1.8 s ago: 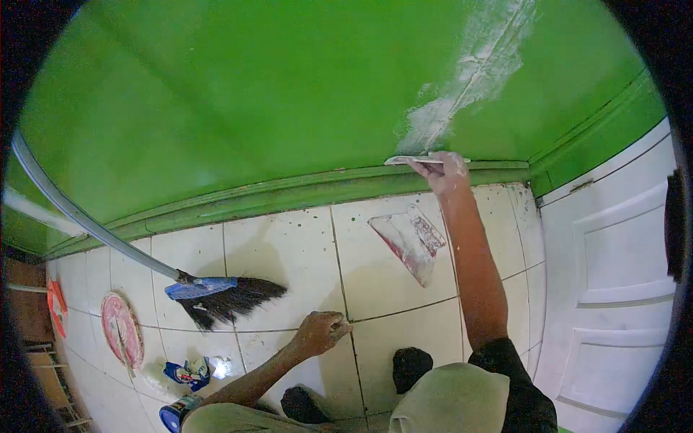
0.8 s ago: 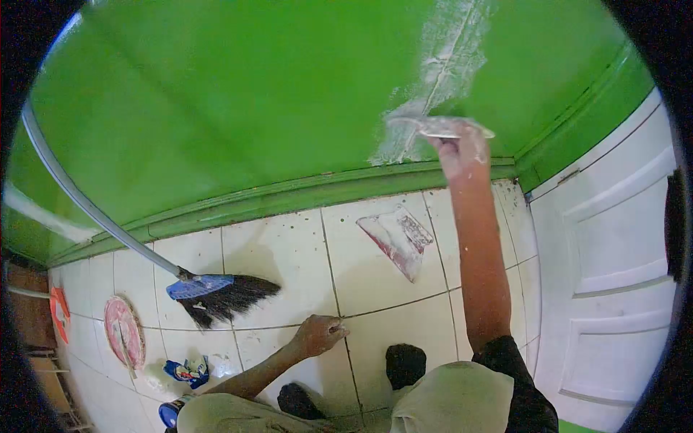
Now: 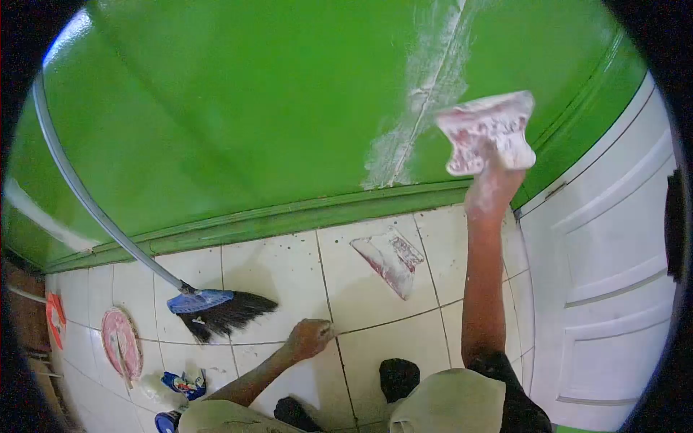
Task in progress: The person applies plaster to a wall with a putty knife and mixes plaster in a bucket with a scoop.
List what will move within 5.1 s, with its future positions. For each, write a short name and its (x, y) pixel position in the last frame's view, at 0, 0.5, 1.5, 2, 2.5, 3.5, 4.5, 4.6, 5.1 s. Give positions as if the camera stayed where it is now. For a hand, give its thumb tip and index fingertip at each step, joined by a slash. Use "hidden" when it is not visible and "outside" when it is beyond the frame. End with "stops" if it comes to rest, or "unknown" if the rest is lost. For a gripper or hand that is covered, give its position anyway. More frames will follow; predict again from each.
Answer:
plaster-covered red wide scraper: (487, 130) (378, 138) (359, 166) (372, 149) (380, 155) (473, 85) (432, 229) (425, 233) (406, 262)
left hand: (335, 338)/(331, 332) (303, 183)/(314, 135) (318, 142)/(331, 79) unknown
right hand: (486, 139)/(494, 125) (372, 173)/(388, 134) (350, 193)/(363, 159) (356, 181)/(377, 149) (373, 191)/(386, 154) (449, 114)/(467, 78) (445, 237)/(449, 223) (446, 238)/(447, 227) (415, 253)/(419, 245)

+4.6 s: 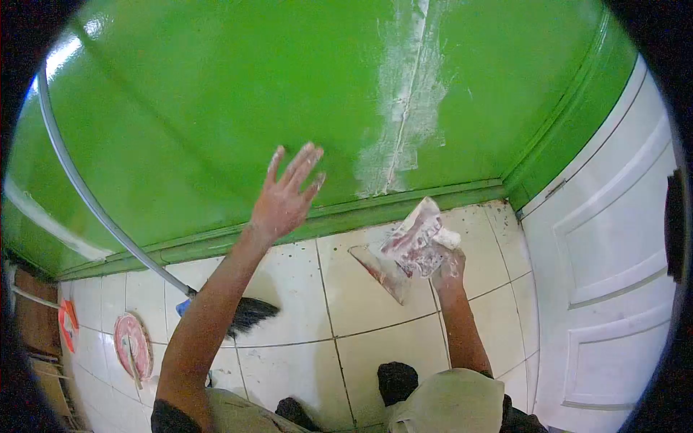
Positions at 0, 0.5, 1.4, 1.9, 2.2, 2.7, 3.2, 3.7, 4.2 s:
plaster-covered red wide scraper: (417, 238) (404, 268) (402, 264) (395, 267) (397, 267) (398, 267) (397, 267) (396, 267) (412, 231)
left hand: (311, 196)/(325, 169) (286, 213)/(286, 199) (286, 212)/(288, 202) (286, 212)/(286, 203) (288, 210)/(288, 202) (289, 211)/(289, 198) (286, 214)/(287, 205) (288, 211)/(289, 203) (284, 214)/(286, 206)
right hand: (437, 242)/(439, 232) (412, 258)/(416, 250) (414, 260)/(423, 248) (408, 260)/(419, 249) (416, 258)/(423, 244) (415, 259)/(416, 247) (414, 261)/(415, 248) (413, 260)/(415, 245) (432, 241)/(420, 223)

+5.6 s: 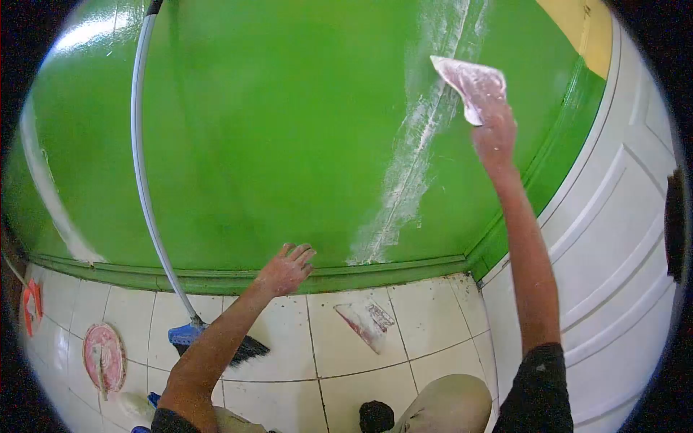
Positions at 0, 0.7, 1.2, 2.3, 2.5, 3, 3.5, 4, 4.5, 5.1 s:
plaster-covered red wide scraper: (472, 84) (468, 99) (406, 220) (393, 227) (377, 266) (419, 224) (457, 75) (389, 244) (353, 303) (312, 292)
left hand: (302, 275)/(307, 266) (306, 278)/(311, 269) (296, 254)/(316, 235) (285, 235)/(304, 206) (281, 233)/(306, 207) (281, 235)/(302, 208) (278, 239)/(297, 211) (281, 250)/(295, 226) (338, 285)/(331, 265) (310, 292)/(307, 288)
right hand: (481, 116)/(470, 92) (477, 134)/(474, 104) (401, 233)/(404, 213) (382, 245)/(382, 228) (373, 285)/(367, 265) (415, 236)/(420, 224) (462, 103)/(461, 81) (382, 260)/(380, 245) (361, 297)/(358, 288) (364, 322)/(377, 295)

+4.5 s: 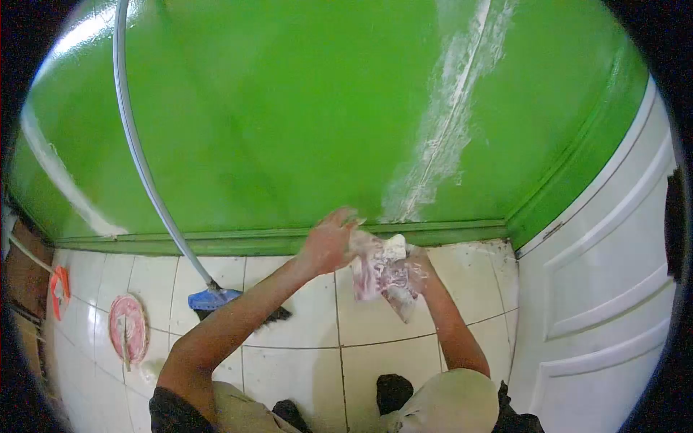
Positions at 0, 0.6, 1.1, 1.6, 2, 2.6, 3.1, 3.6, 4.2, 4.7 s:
plaster-covered red wide scraper: (381, 267) (337, 253) (311, 253) (184, 337) (120, 402) hidden hidden hidden hidden hidden
plaster-covered flared wide scraper: (403, 304) (392, 284) (369, 284) (236, 301) (117, 322) hidden hidden hidden hidden hidden
left hand: (364, 247)/(357, 224) (334, 253)/(332, 249) (305, 274)/(307, 266) (180, 350)/(177, 341) (116, 412)/(112, 397) unknown
right hand: (391, 261)/(388, 250) (394, 287)/(410, 258) (386, 270)/(384, 267) (257, 297)/(247, 284) (146, 319)/(157, 317) unknown

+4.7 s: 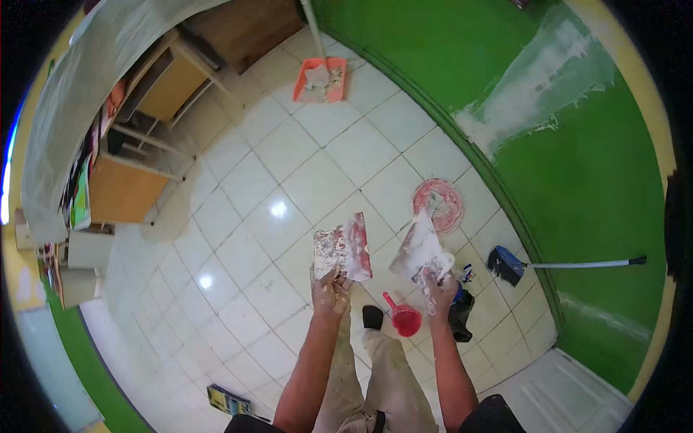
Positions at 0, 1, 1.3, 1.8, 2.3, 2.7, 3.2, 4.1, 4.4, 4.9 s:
plaster-covered red wide scraper: (342, 250) (402, 177) (419, 180) (438, 187) (457, 181) stops
plaster-covered flared wide scraper: (420, 249) (453, 245) (455, 230) (458, 221) (465, 224) (459, 223) stops
red heart-shaped water scoop: (406, 319) (406, 319) (406, 319) (406, 319) (406, 319) (406, 319) (406, 319) (422, 318) (456, 245) (462, 197)
left hand: (335, 268)/(325, 255) (390, 167)/(390, 172) (410, 173)/(410, 171) (438, 172)/(437, 171) (457, 163)/(456, 165) (458, 167)/(457, 172) (447, 166)/(448, 159) (438, 167)/(442, 165) (432, 169)/(435, 169) (440, 169)/(434, 169)
right hand: (425, 274)/(429, 266) (445, 257)/(451, 257) (454, 244)/(465, 238) (464, 235)/(470, 232) (472, 238)/(477, 237) (475, 230)/(476, 231) (447, 293)/(451, 288) (395, 318)/(393, 317) (432, 258)/(431, 264) (456, 211)/(450, 223)

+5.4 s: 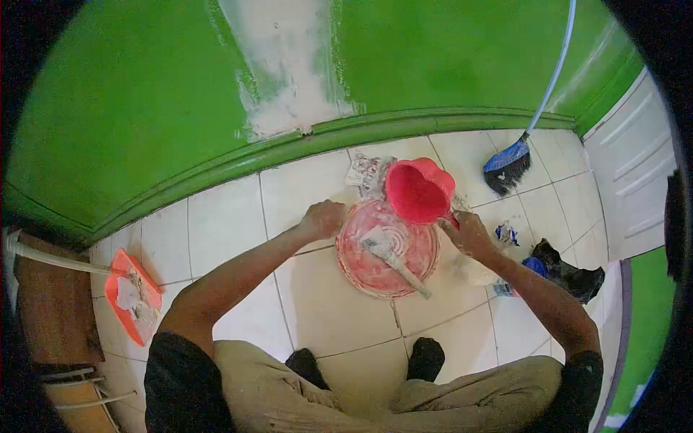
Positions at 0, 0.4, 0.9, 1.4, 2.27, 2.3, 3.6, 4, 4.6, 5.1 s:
red heart-shaped water scoop: (419, 192) (426, 194) (427, 198) (418, 197) (421, 210) (421, 210) (433, 159) (435, 147) (434, 141) (434, 141)
narrow putty knife with handle: (393, 261) (393, 261) (385, 257) (369, 233) (337, 191) (337, 191) (343, 211) (341, 218) (381, 177) (476, 207)
left hand: (344, 217)/(336, 216) (396, 274)/(402, 265) (403, 280)/(405, 272) (375, 246)/(379, 234) (351, 195)/(340, 191) (351, 195)/(341, 191) (344, 192)/(331, 196) (329, 192)/(325, 205) (392, 177)/(376, 178) (358, 186)/(351, 173)
right hand: (440, 222)/(455, 226) (445, 225)/(458, 228) (446, 231)/(457, 225) (439, 232)/(447, 216) (442, 246)/(455, 234) (443, 247)/(455, 233) (445, 193)/(454, 198) (448, 171)/(446, 176) (387, 197)/(391, 184) (475, 194)/(481, 194)

